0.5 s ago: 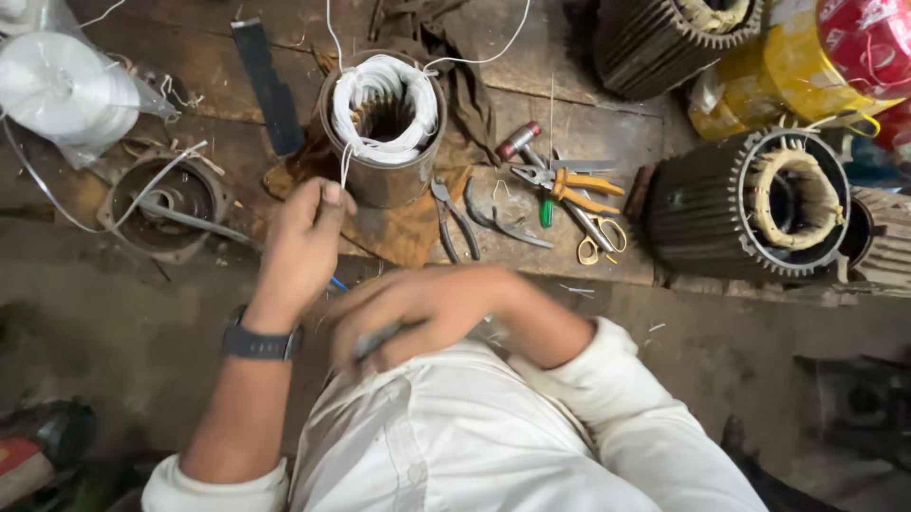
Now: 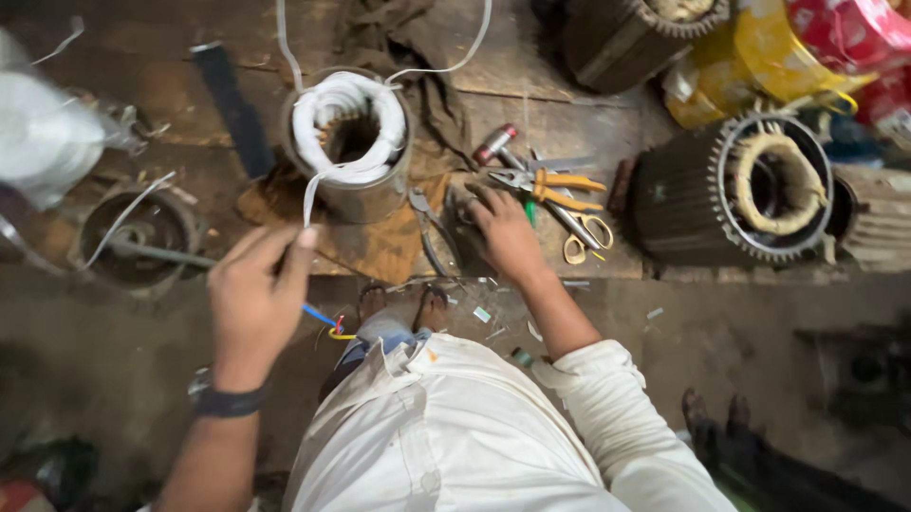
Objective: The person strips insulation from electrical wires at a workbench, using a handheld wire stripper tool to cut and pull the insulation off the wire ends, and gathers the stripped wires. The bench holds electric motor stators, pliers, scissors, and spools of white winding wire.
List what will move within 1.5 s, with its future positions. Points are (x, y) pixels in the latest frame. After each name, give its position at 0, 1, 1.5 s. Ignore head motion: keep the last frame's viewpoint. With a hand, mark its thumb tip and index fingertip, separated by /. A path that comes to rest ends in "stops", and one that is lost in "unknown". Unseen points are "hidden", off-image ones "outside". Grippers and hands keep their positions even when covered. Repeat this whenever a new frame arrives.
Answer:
long dark flat strip: (232, 108) (199, 89) (109, 64)
brass-handled scissors: (574, 226) (582, 244) (571, 235)
left hand: (306, 234)/(303, 225) (211, 58)/(201, 55) (157, 162)/(172, 95)
right hand: (465, 230)/(464, 196) (584, 269)/(599, 270) (572, 260)/(589, 258)

